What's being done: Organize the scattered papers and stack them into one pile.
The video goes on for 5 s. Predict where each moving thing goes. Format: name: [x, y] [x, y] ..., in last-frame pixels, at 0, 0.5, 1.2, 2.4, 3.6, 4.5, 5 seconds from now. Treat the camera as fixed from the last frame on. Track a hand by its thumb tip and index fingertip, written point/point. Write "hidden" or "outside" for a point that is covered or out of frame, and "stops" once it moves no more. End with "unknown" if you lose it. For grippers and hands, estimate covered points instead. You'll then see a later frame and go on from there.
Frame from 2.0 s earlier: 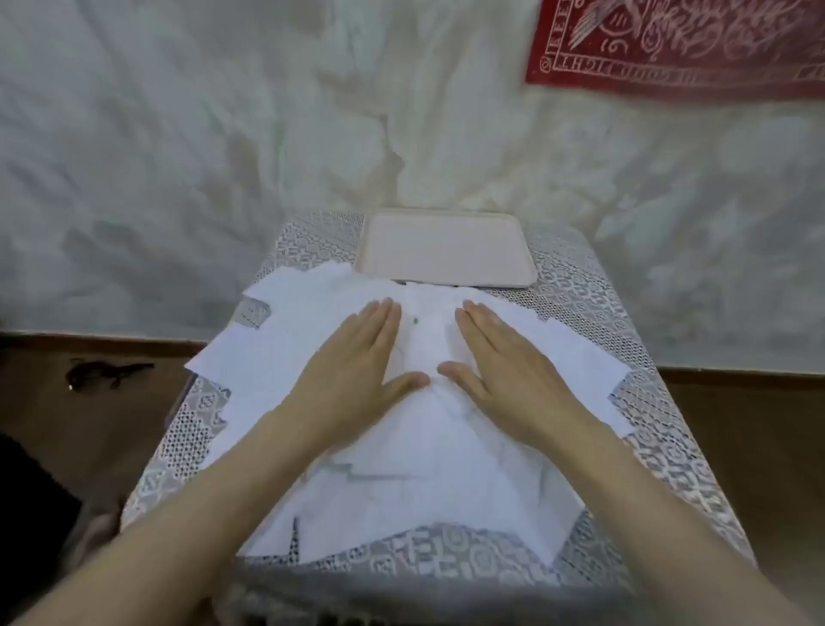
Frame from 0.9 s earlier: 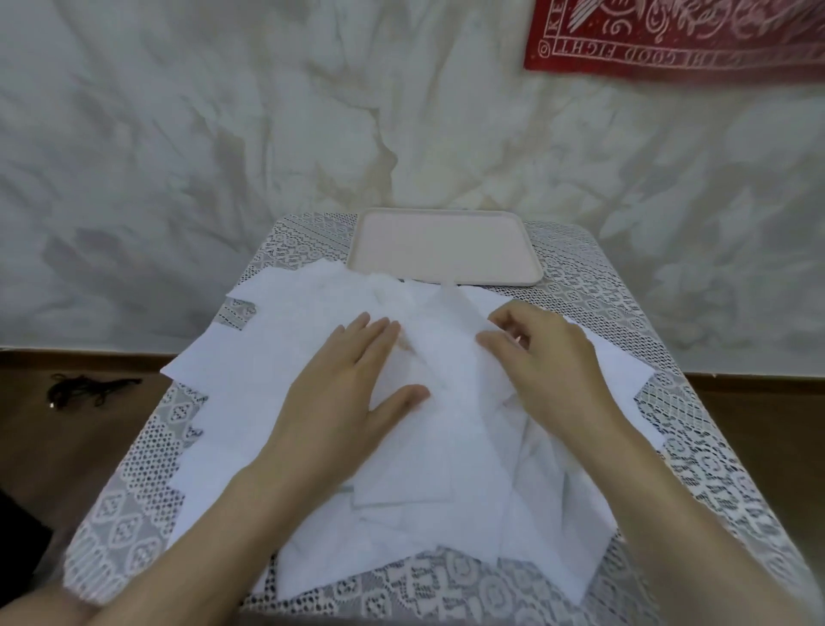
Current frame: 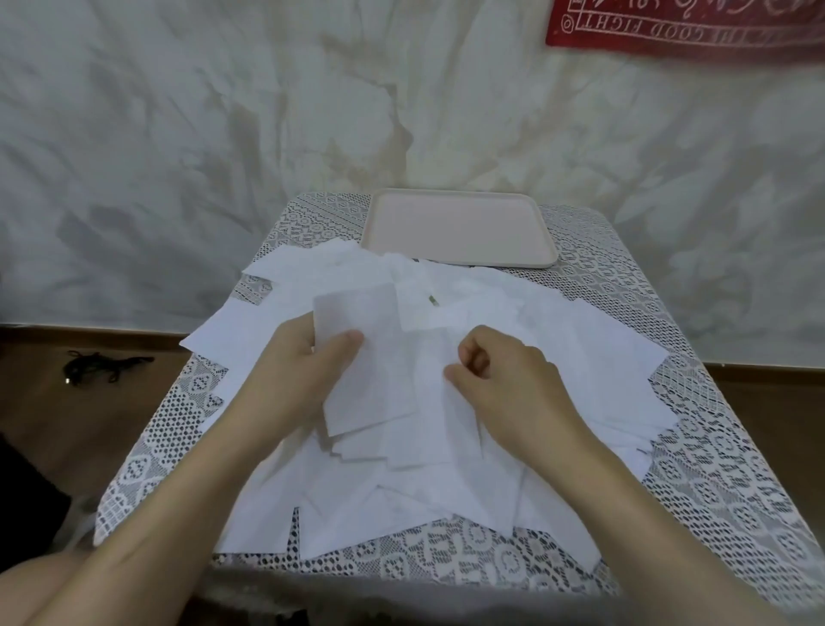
stack of white paper sheets: [366, 359] [368, 370] [333, 390] [379, 363] [415, 375] [416, 368] [378, 359]
white paper sheets: [434, 394] [494, 410] [424, 398] [477, 378] [458, 388] hidden hidden
left hand: [348, 334]/[359, 351] [362, 338]/[376, 344] [319, 376]/[341, 364] [366, 339]/[379, 346] [377, 343]/[408, 350] [405, 345]/[427, 352] [380, 338]/[388, 348]
right hand: [451, 366]/[463, 372] [513, 383]/[536, 393] [420, 366]/[461, 378] [485, 324]/[516, 345] [472, 328]/[479, 334] [450, 354]/[454, 361] [472, 362]/[499, 377]

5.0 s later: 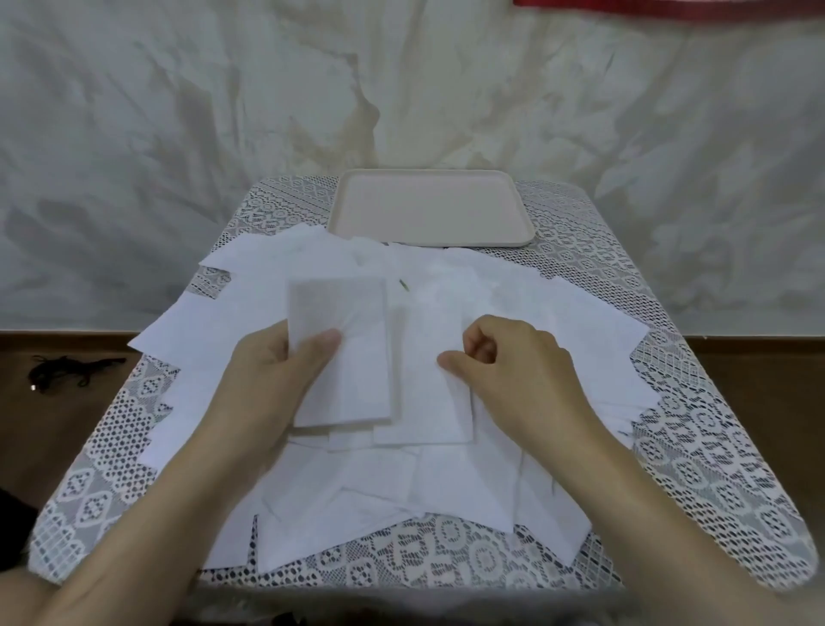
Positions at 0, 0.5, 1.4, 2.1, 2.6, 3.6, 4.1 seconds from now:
stack of white paper sheets: [340, 351] [319, 357] [386, 365] [409, 375] [390, 371] [406, 372] [397, 356]
white paper sheet: [425, 377] [437, 358] [399, 364] hidden hidden hidden hidden
white paper sheets: hidden hidden hidden hidden [474, 436] [568, 361] [566, 362]
left hand: [341, 328]/[351, 339] [306, 335]/[330, 337] [347, 340]/[377, 358] [377, 345]/[411, 342] [363, 346]/[390, 343] [385, 346]/[409, 333] [375, 332]/[402, 319]
right hand: [443, 349]/[471, 364] [450, 328]/[478, 350] [426, 328]/[412, 341] [443, 341]/[458, 350] [506, 399]/[537, 413] [587, 331]/[616, 358] [575, 346]/[599, 363]

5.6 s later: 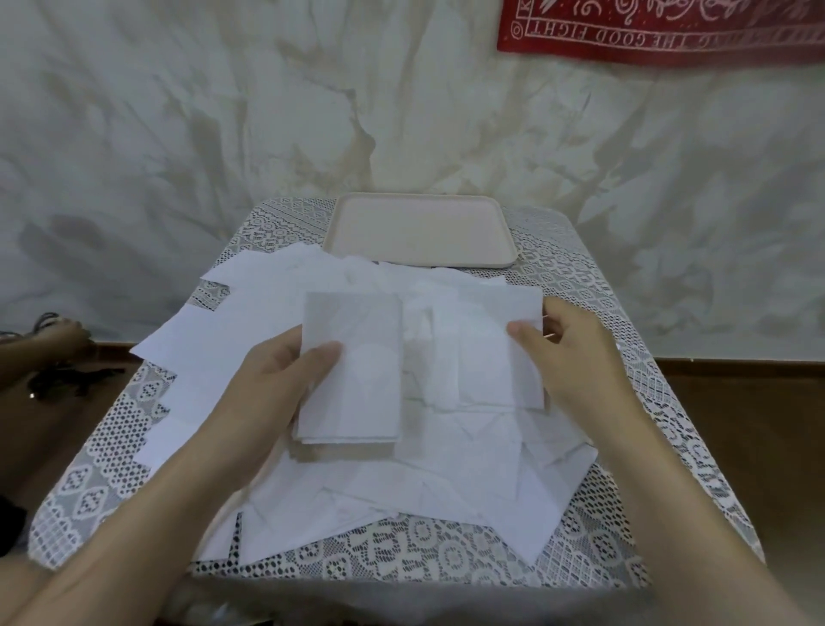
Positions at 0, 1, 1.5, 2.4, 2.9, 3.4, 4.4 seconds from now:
stack of white paper sheets: [351, 367] [362, 358] [362, 367] [377, 372] stops
white paper sheets: [500, 348] [514, 360] [505, 362] [409, 377] [394, 379] hidden hidden
left hand: [327, 344]/[357, 343] [345, 338]/[366, 325] [333, 345]/[358, 333] [337, 341]/[367, 342] [349, 329]/[379, 342] [352, 342]/[382, 342] [372, 350]/[383, 324]
right hand: [510, 321]/[518, 327] [506, 343]/[506, 340] [493, 356]/[488, 355] [409, 350]/[406, 350] [398, 339]/[415, 347] [402, 334]/[425, 354] [414, 352]/[420, 368]

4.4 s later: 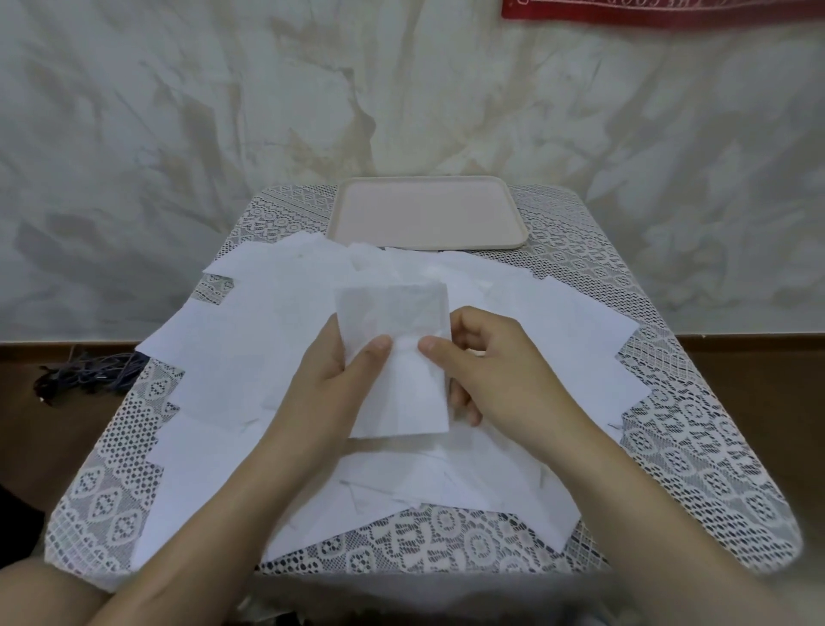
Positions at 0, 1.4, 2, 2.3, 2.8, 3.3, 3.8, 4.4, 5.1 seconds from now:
stack of white paper sheets: [397, 360] [332, 343] [328, 345] [328, 344] [325, 337] [335, 326] [330, 346] [336, 347] [344, 346]
white paper sheets: hidden [417, 327] [421, 330] [420, 338] [440, 337] [445, 325] [450, 320] [451, 320] [487, 344]
left hand: [385, 338]/[394, 310] [326, 330]/[330, 303] [323, 329]/[326, 302] [323, 328]/[327, 301] [322, 327]/[329, 300] [330, 314]/[339, 294] [328, 330]/[335, 308] [327, 325]/[341, 308] [333, 327]/[348, 305]
right hand: [428, 338]/[434, 354] [456, 336]/[465, 343] [422, 291]/[424, 303] [411, 316]/[428, 319] [444, 330]/[497, 340] [460, 312]/[471, 314] [480, 292]/[484, 296] [457, 296]/[468, 307] [485, 321]/[482, 307]

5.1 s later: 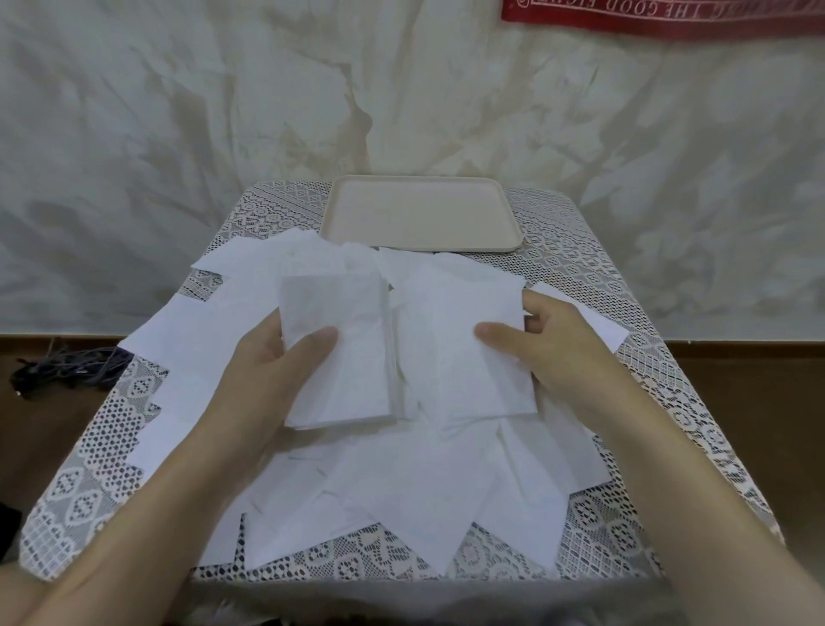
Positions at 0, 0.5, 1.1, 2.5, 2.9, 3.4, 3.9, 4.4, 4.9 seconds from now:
stack of white paper sheets: [338, 348] [340, 347] [359, 346] [398, 365] [392, 365] [401, 364] [346, 337] [342, 348] [350, 353]
white paper sheets: [482, 348] [469, 373] [475, 336] hidden hidden hidden hidden hidden hidden
white paper sheets: hidden hidden hidden hidden hidden hidden hidden [423, 338] [429, 322]
left hand: [327, 328]/[343, 306] [330, 327]/[345, 308] [327, 317]/[355, 300] [362, 331]/[385, 303] [366, 332]/[381, 303] [385, 334]/[380, 319] [333, 320]/[346, 319] [319, 339]/[343, 328] [325, 345]/[350, 328]
right hand: [481, 326]/[479, 311] [468, 348]/[467, 353] [480, 315]/[471, 300] [413, 321]/[434, 339] [421, 325]/[447, 362] [418, 339]/[426, 362] [440, 324]/[453, 337] [426, 335]/[451, 338] [438, 343]/[436, 327]

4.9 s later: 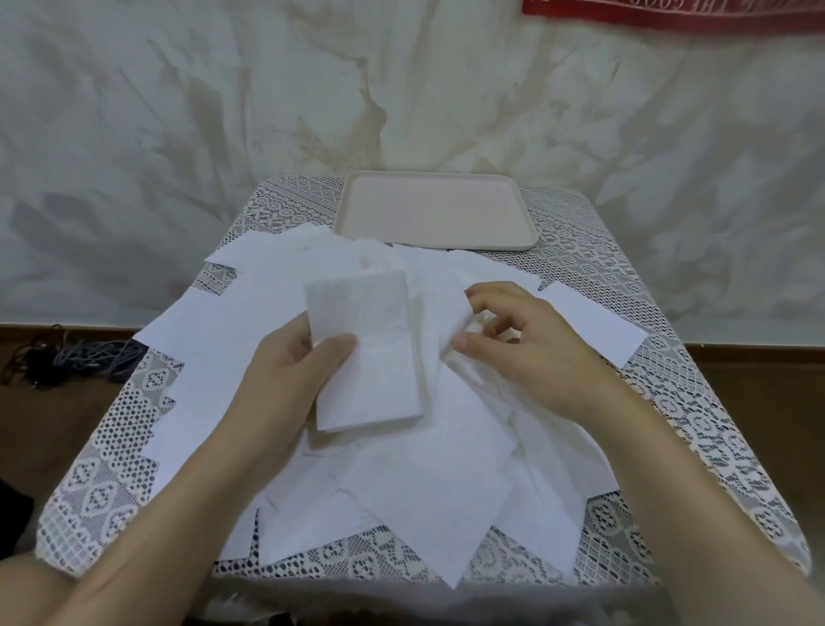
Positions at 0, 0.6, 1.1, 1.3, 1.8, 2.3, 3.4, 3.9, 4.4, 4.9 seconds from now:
stack of white paper sheets: [365, 350] [379, 355] [389, 360] [387, 361] [352, 362] [332, 371] [371, 350] [379, 352] [395, 359] [415, 356]
white paper sheets: [446, 320] [546, 342] [565, 385] [554, 350] [534, 326] [464, 399] [517, 359] [508, 309] [449, 335] [445, 312]
left hand: [340, 341]/[365, 324] [360, 336]/[382, 319] [377, 341]/[395, 329] [372, 343]/[389, 331] [327, 348]/[352, 328] [311, 361]/[333, 342] [347, 332]/[371, 309] [347, 330]/[380, 313] [351, 332]/[382, 327] [370, 325]/[401, 325]
right hand: [454, 341]/[453, 325] [553, 339]/[550, 344] [559, 395]/[569, 403] [555, 359]/[550, 356] [542, 339]/[530, 332] [473, 403]/[475, 408] [498, 355]/[504, 354] [495, 311]/[487, 301] [437, 340]/[430, 336] [440, 321]/[434, 322]

